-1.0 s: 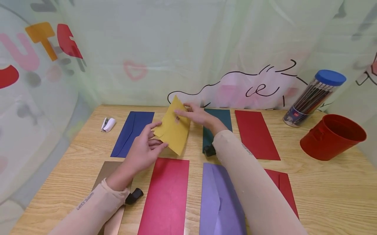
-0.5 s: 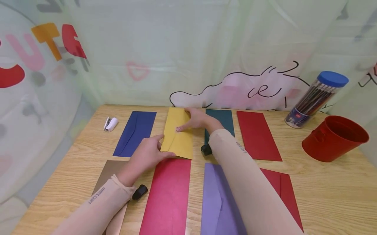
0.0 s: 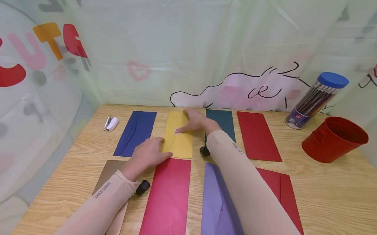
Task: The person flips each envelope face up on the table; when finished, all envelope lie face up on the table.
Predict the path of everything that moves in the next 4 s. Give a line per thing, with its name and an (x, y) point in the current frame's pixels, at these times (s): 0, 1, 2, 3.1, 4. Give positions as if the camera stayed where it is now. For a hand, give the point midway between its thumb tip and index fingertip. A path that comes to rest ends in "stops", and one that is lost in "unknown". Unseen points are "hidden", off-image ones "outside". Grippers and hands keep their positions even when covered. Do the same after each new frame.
left hand: (177, 148) (183, 147) (225, 148) (222, 150) (225, 137)
right hand: (189, 120) (207, 119) (233, 119) (234, 117) (228, 111)

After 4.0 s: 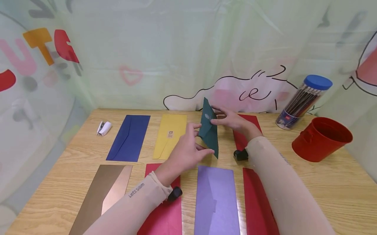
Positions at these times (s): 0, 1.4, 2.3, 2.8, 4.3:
dark green envelope: (209, 128) (208, 138) stops
left hand: (216, 138) (208, 156) (255, 155) (254, 163) (253, 145)
right hand: (220, 113) (219, 123) (255, 123) (257, 127) (255, 121)

